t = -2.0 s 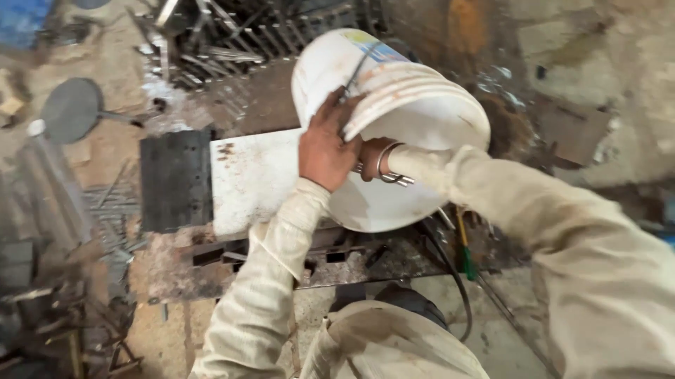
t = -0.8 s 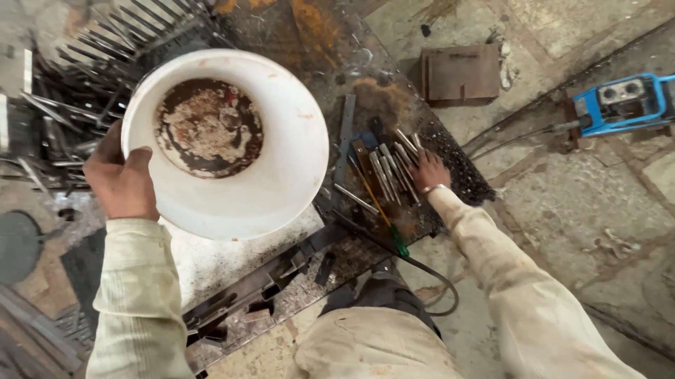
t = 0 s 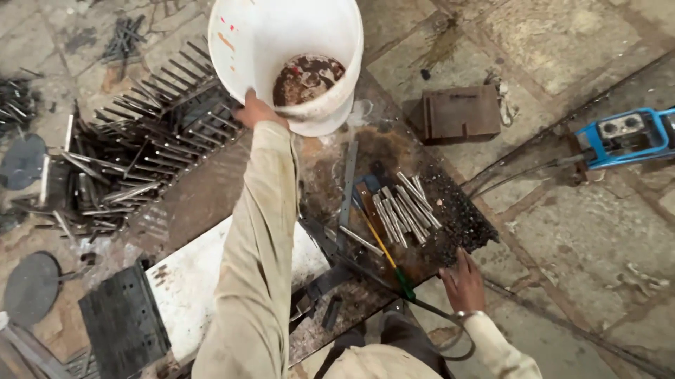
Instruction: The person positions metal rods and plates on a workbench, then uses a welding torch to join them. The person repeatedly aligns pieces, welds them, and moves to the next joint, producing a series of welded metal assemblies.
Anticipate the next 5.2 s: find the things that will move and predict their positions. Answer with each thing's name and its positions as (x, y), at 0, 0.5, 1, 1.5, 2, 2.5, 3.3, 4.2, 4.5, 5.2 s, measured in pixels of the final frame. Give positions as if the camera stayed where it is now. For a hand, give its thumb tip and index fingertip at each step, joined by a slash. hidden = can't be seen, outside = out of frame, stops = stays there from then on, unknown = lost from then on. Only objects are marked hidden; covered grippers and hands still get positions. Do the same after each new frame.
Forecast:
white plastic bucket: (290, 58) (308, 85) (308, 85) (308, 85) (308, 85) (308, 85) (308, 85) hidden hidden hidden
flat steel strip with holes: hidden hidden hidden hidden (157, 292) (158, 290) outside (208, 308) (251, 306) (255, 313)
left hand: (252, 86)/(241, 96) (247, 139)/(239, 151) outside outside (176, 318)/(173, 322) (166, 328)/(170, 326) outside (149, 338)/(159, 333) (205, 327)/(210, 323) (218, 333)/(220, 328)
right hand: (441, 269)/(460, 247) (413, 263)/(423, 237) (312, 289)/(310, 266) outside/(183, 373) outside outside (169, 345)/(171, 316) (261, 268)/(264, 264) (295, 275)/(300, 270) (298, 277)/(302, 276)

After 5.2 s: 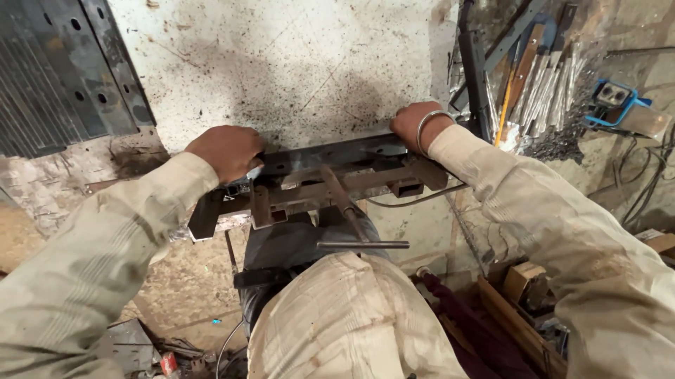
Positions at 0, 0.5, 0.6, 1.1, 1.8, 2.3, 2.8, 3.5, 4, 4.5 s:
flat steel strip with holes: (325, 156) (337, 155) (334, 155) (349, 152) (343, 128) (345, 132) (339, 141) (343, 139) (345, 137) (351, 136)
steel clamping jig with T-handle screw: (335, 189) (335, 189) (335, 189) (335, 189) (335, 189) (332, 176) (340, 175) (340, 173) (338, 174) (313, 223)
left hand: (261, 163)/(254, 153) (247, 163)/(252, 157) (251, 160)/(256, 158) (290, 156)/(296, 155) (296, 137)/(304, 131) (305, 137)/(312, 129) (310, 138)/(317, 134) (310, 139)/(317, 138) (310, 138)/(316, 136) (314, 137)/(318, 133)
right hand: (407, 135)/(403, 133) (415, 140)/(415, 136) (415, 139)/(414, 132) (438, 212)/(441, 205) (323, 218)/(338, 200) (289, 190)/(342, 179) (307, 181)/(337, 174) (299, 166)/(344, 156) (303, 176)/(350, 165) (343, 258)/(423, 254)

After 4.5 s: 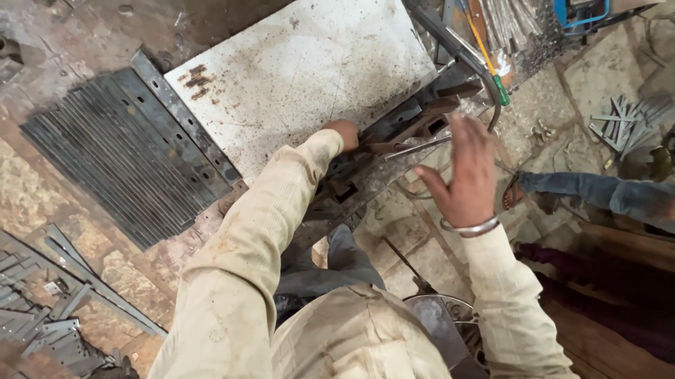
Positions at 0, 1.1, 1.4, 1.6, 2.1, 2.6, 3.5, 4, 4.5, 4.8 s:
steel clamping jig with T-handle screw: (385, 145) (389, 143) (388, 142) (391, 140) (388, 144) (393, 141) (417, 167) (420, 155) (429, 148) (430, 142)
left hand: (353, 143)/(354, 140) (354, 140)/(355, 137) (353, 140)/(352, 137) (353, 139)/(352, 136) (354, 141)/(354, 138) (350, 140)/(352, 135) (435, 137)/(404, 120) (424, 150)/(401, 125) (426, 153)/(400, 131) (434, 157)/(391, 159)
right hand: (418, 162)/(466, 114) (444, 148)/(419, 120) (410, 157)/(421, 141) (410, 135)/(431, 142) (411, 162)/(424, 142) (395, 149)/(429, 144) (498, 245)/(511, 229) (499, 201)/(505, 181) (503, 62)/(512, 58) (492, 45)/(506, 38)

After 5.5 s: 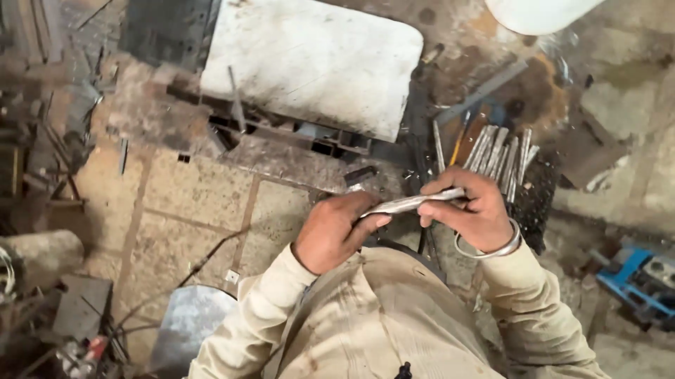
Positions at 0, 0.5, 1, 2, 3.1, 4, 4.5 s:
short shiny steel rod: (413, 202) (375, 208) (421, 214) (408, 215) (346, 144) (350, 142) (351, 139)
short angle iron piece: (361, 175) (361, 175) (361, 175) (361, 175) (361, 175) (378, 197) (351, 142)
left hand: (384, 218)/(376, 198) (346, 239)/(342, 216) (376, 240)/(388, 226) (384, 238)/(379, 220) (350, 149)/(347, 133) (353, 156)/(348, 134) (351, 151)/(346, 131)
right hand: (423, 207)/(424, 194) (366, 226)/(366, 206) (415, 227)/(408, 212) (418, 214)/(415, 207) (356, 157)/(358, 144) (372, 211)/(378, 191) (352, 151)/(356, 133)

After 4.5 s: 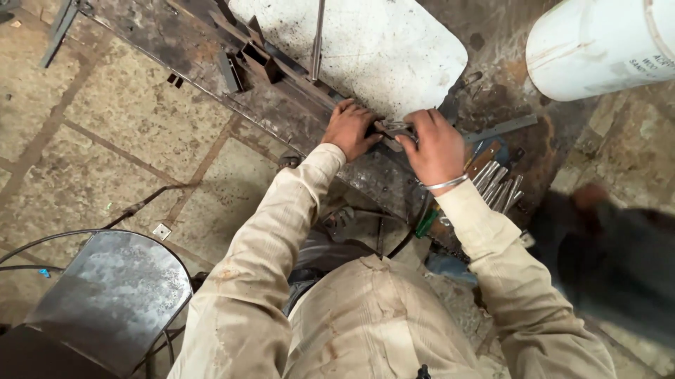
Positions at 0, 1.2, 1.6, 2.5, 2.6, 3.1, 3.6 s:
short angle iron piece: (399, 128) (386, 113) stops
black welding torch with hose: (451, 103) (433, 123) (455, 144) (367, 203) (369, 198) (371, 190) (369, 190)
left hand: (379, 137)/(379, 115) (360, 143)/(361, 111) (360, 141)/(360, 108) (359, 131)/(361, 102) (361, 131)/(362, 102) (364, 139)/(362, 108) (367, 143)/(367, 119)
right hand: (398, 138)/(412, 121) (422, 131)/(454, 123) (447, 142)/(466, 135) (360, 215)/(367, 214) (362, 209)/(367, 210) (369, 198)/(365, 203) (365, 196)/(363, 206)

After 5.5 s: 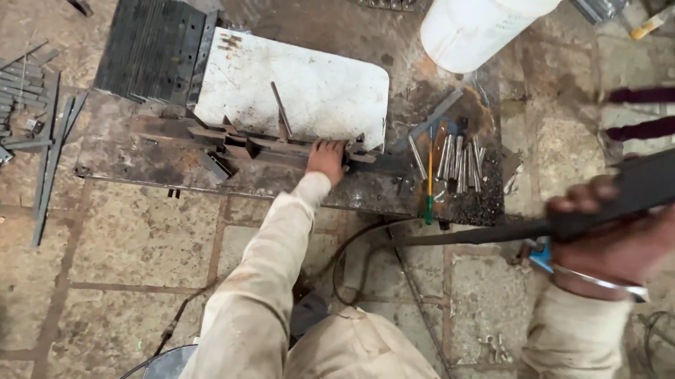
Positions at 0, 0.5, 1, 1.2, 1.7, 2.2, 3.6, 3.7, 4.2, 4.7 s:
black welding torch with hose: (622, 195) (498, 109) (426, 59) (405, 45) (338, 60) (318, 71) (311, 75) stops
left hand: (349, 169)/(341, 143) (322, 216)/(323, 226) (332, 150)/(321, 163) (324, 145)/(324, 164) (321, 145)/(317, 159) stops

